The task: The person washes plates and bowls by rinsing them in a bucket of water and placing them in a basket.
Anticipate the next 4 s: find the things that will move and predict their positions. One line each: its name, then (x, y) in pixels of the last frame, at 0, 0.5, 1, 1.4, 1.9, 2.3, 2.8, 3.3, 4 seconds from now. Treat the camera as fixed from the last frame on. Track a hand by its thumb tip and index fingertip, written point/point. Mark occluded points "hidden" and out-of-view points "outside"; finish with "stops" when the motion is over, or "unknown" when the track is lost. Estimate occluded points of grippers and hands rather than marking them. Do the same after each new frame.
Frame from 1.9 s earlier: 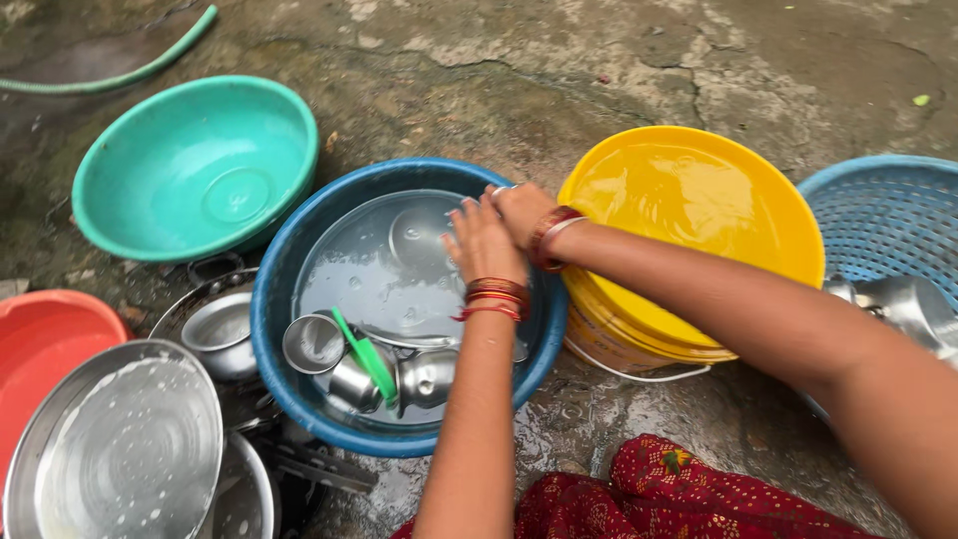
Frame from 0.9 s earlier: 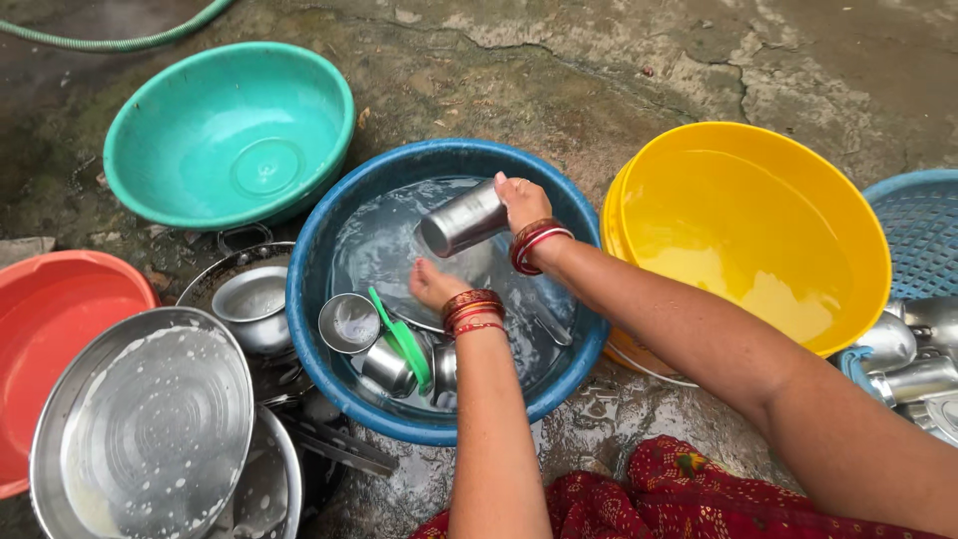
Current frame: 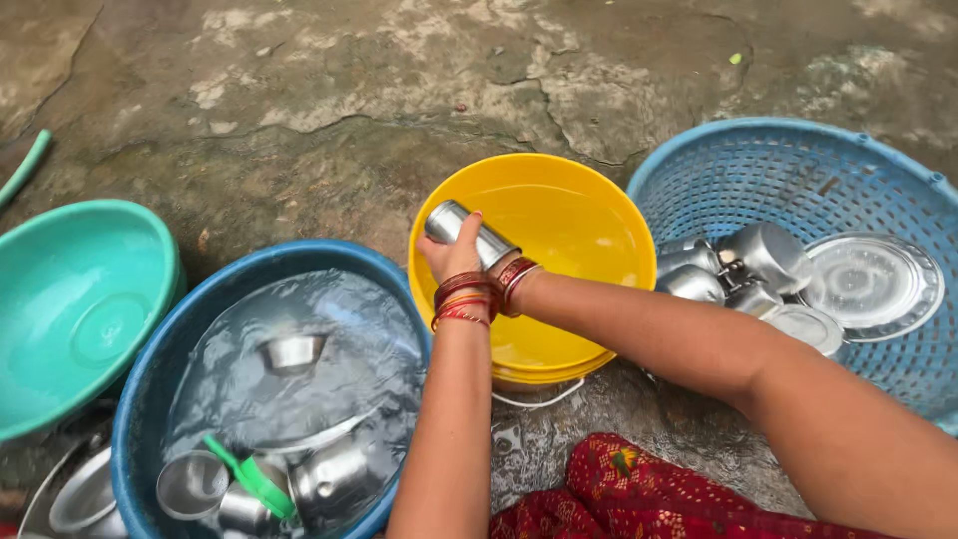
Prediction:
steel tumbler: (470, 235) (506, 228) (506, 233) (519, 278) (536, 274) (544, 278) (537, 250) (694, 166) (676, 242)
left hand: (467, 213)/(438, 221) (506, 212)/(510, 211) (490, 204)/(489, 198) (506, 251)/(487, 251) (501, 226)/(517, 233) (526, 274)/(514, 269) (495, 228)/(503, 238) (650, 225)/(644, 176) (683, 272)/(675, 250)
right hand: (486, 292)/(485, 289) (482, 265)/(479, 262) (476, 266)/(474, 262) (522, 322)/(522, 315) (533, 239)/(527, 244) (539, 263)/(539, 241) (548, 287)/(528, 220) (673, 196)/(699, 146) (674, 259)/(697, 215)

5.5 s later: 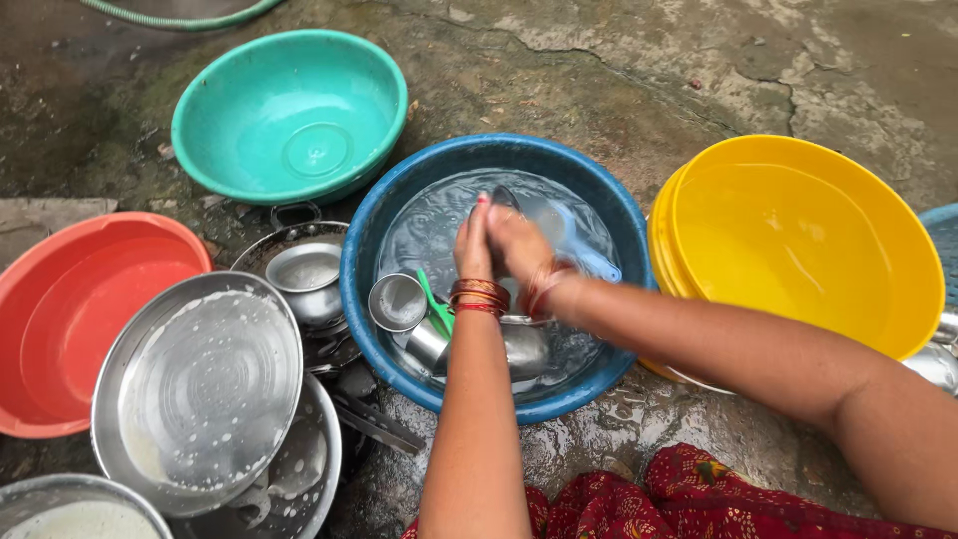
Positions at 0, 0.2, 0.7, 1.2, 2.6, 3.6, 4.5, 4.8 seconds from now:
small steel bowl: (503, 213) (513, 237) (510, 211) (778, 213) (729, 252) outside (900, 269) (900, 269)
left hand: (477, 199)/(486, 206) (461, 201)/(487, 203) (472, 178)/(492, 181) (735, 180)/(723, 166) (702, 241)/(675, 231) (916, 295)/(912, 253) (861, 204)/(859, 151) (508, 244)/(471, 208)
right hand: (495, 213)/(488, 217) (503, 284)/(486, 266) (517, 228)/(516, 229) (801, 158)/(778, 183) (711, 288)/(709, 286) (949, 296)/outside (793, 171)/(812, 130) (521, 257)/(494, 220)

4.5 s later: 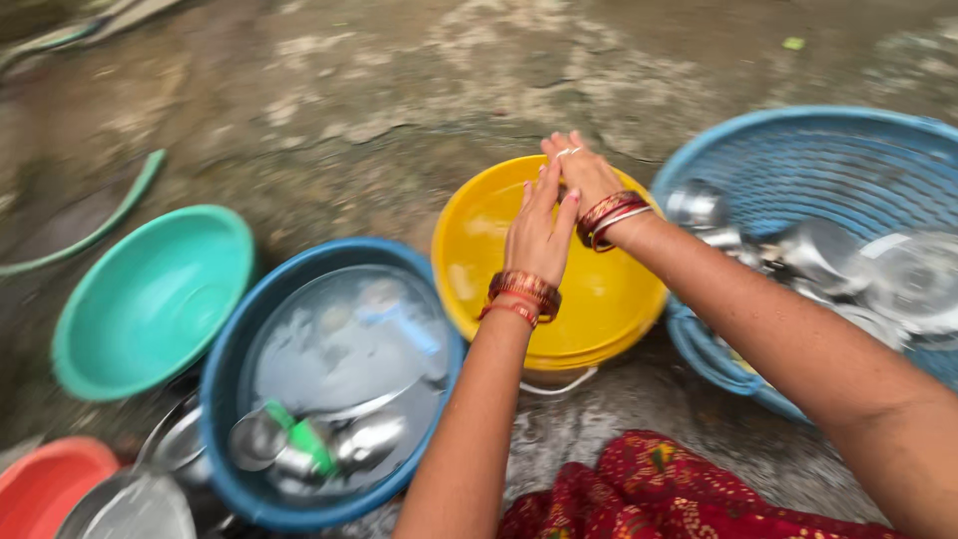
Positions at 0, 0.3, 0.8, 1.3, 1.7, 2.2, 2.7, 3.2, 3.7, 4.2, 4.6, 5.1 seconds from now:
ribbed steel tumbler: (257, 440) (257, 440) (270, 403) (263, 399) (267, 392) (330, 352) (363, 346) (387, 316) (558, 291) (534, 261) (517, 241) (506, 247)
left hand: (572, 197)/(553, 157) (338, 344)/(289, 330) (300, 386)/(296, 386) (288, 397)/(287, 392) (218, 362)/(228, 378) (275, 337)/(302, 341) (347, 349)/(351, 349) (337, 293)/(361, 292) (527, 285)/(527, 286) (505, 243)/(508, 264) (496, 223)/(510, 233) (511, 225)/(485, 243)
right hand: (550, 177)/(546, 140) (370, 344)/(332, 324) (353, 327)/(360, 328) (319, 328)/(316, 334) (310, 311)/(305, 325) (317, 383)/(300, 325) (379, 359)/(354, 321) (354, 292)/(373, 313) (551, 304)/(548, 277) (529, 225)/(542, 233) (504, 265)/(503, 262) (513, 285)/(518, 274)

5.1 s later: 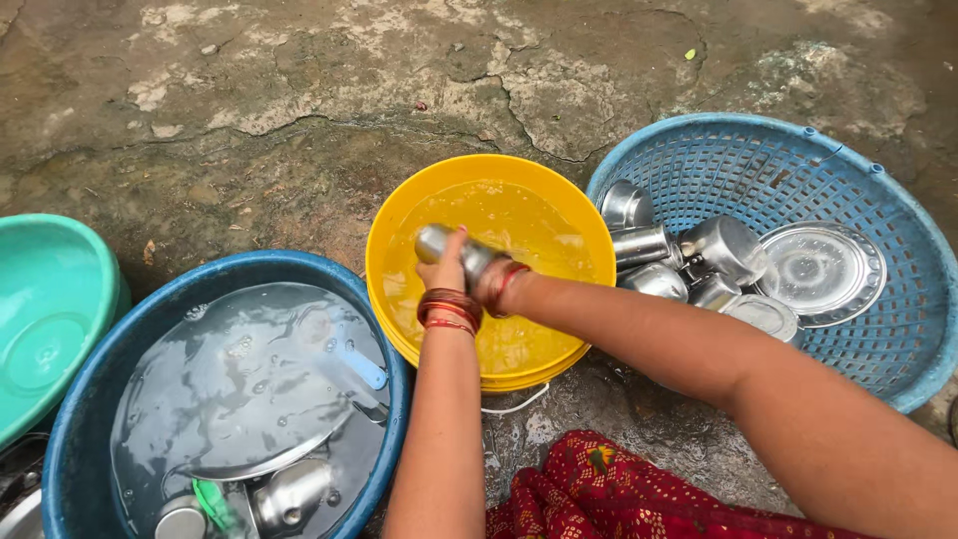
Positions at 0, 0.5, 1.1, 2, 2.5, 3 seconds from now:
ribbed steel tumbler: (458, 256) (483, 273) (521, 276) (756, 354) (741, 338) hidden
left hand: (463, 232)/(433, 251) (449, 258)/(421, 266) (498, 236)/(505, 230) (735, 305)/(733, 328) (709, 231)/(680, 215) (295, 349)/(288, 352)
right hand: (466, 295)/(470, 282) (491, 292)/(489, 289) (507, 223)/(512, 238) (759, 326)/(752, 340) (687, 227)/(679, 207) (328, 342)/(335, 330)

